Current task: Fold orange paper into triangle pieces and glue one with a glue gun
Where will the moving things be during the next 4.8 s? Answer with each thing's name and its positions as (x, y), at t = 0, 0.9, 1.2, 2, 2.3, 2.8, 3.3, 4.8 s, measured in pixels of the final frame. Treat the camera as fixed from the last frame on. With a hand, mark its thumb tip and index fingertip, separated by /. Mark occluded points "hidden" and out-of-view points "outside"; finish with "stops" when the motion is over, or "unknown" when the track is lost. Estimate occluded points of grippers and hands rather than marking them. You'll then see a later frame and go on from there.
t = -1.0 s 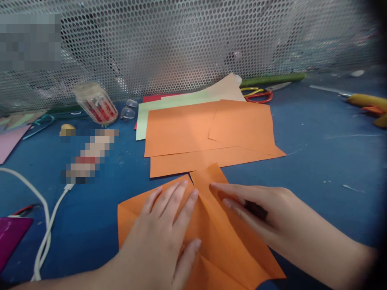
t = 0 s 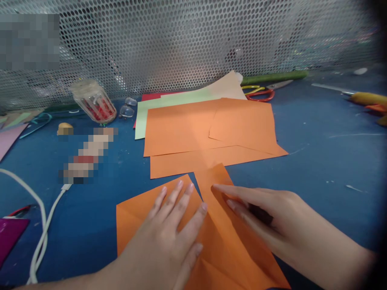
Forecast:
creased orange paper square: (181, 238) (168, 231) (170, 196) (170, 203) (171, 202) (170, 200) stops
small orange paper strip: (241, 222) (230, 207) (246, 179) (225, 193) (228, 193) (224, 186) (230, 189) (240, 161)
left hand: (186, 233)/(204, 206) (215, 269)/(213, 213) (182, 240)/(220, 218) (195, 223)/(205, 194) (193, 220)/(207, 204) (200, 232)/(211, 203) (190, 235)/(221, 222) (205, 279)/(232, 238)
right hand: (233, 198)/(208, 190) (236, 206)/(207, 205) (254, 198)/(219, 196) (234, 188)/(212, 187) (235, 190)/(215, 189) (233, 200)/(215, 205) (242, 198)/(221, 210) (258, 181)/(237, 175)

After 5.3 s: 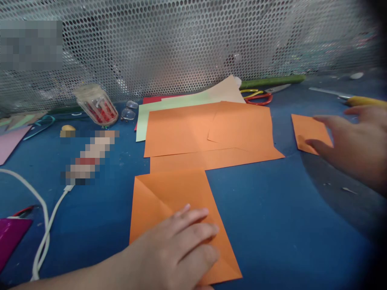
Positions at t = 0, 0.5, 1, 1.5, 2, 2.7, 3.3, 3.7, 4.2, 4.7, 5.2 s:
creased orange paper square: (180, 216) (194, 223) (215, 210) (216, 197) (221, 201) (217, 201) stops
small orange paper strip: (267, 153) (310, 136) stops
left hand: (219, 283)/(215, 255) (212, 282)/(217, 271) (207, 288)/(219, 240) (174, 213)/(195, 210) (202, 244)/(207, 221) (206, 254)/(207, 212) (210, 258)/(212, 208) (212, 267)/(213, 207) (210, 264)/(214, 207) (210, 264)/(215, 208) (207, 258)/(214, 207)

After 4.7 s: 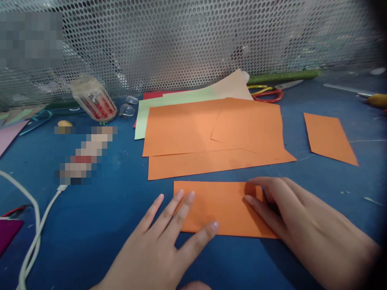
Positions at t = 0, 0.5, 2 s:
right hand: (246, 203)/(248, 201) (258, 219)/(240, 192) (260, 243)/(218, 212)

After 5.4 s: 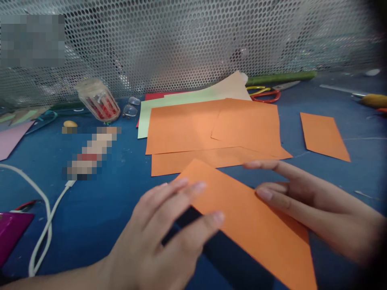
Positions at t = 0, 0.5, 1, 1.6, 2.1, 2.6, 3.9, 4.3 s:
creased orange paper square: (248, 217) (220, 231) (218, 263) (264, 278) outside outside (240, 270) (232, 266)
left hand: (181, 227)/(216, 219) (201, 194)/(186, 173) (227, 245)/(201, 205) (225, 243)/(180, 216) (206, 249)/(234, 249) (197, 265)/(194, 269) (191, 262)/(212, 239) (195, 232)/(208, 216)
right hand: (252, 188)/(236, 172) (242, 221)/(216, 192) outside/(211, 234) (241, 231)/(263, 236) (241, 242)/(279, 240) (245, 226)/(278, 234) (251, 239)/(222, 234) (249, 241)/(216, 235)

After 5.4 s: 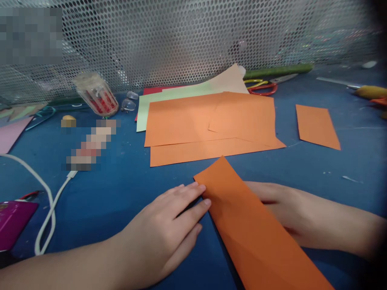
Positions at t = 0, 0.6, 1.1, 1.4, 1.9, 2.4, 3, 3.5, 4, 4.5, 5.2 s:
creased orange paper square: (254, 230) (241, 236) (226, 260) (226, 262) (233, 258) (223, 249) (256, 212) (261, 246) (259, 231) (266, 240) (252, 241)
left hand: (195, 218)/(208, 204) (195, 215)/(221, 216) (239, 235)/(207, 212) (235, 230)/(200, 207) (237, 231)/(201, 202) (209, 188)/(186, 191) (191, 197)/(182, 197) (189, 188)/(193, 205) (185, 191)/(190, 207) (189, 188)/(190, 203) outside
right hand: (235, 215)/(217, 224) (225, 230)/(209, 173) (210, 225)/(197, 200) (201, 214)/(199, 202) (192, 208)/(191, 189) unknown

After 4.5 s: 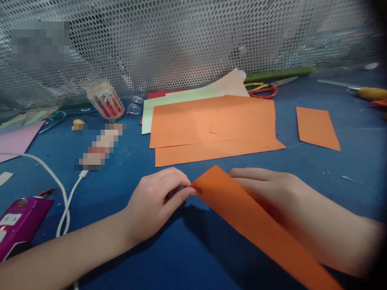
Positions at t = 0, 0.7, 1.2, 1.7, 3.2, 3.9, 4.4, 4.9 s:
creased orange paper square: (260, 226) (249, 228) (241, 225) (224, 241) (217, 228) (215, 224) stops
left hand: (193, 183)/(194, 196) (220, 272)/(281, 282) (236, 270)/(237, 263) (209, 259)/(203, 268) (188, 220)/(212, 203) (190, 220)/(209, 208) (190, 225)/(210, 214) (194, 219)/(212, 209)
right hand: (225, 195)/(200, 204) (221, 201)/(204, 213) (222, 209)/(201, 204) (219, 197)/(192, 188) (219, 191)/(199, 178) stops

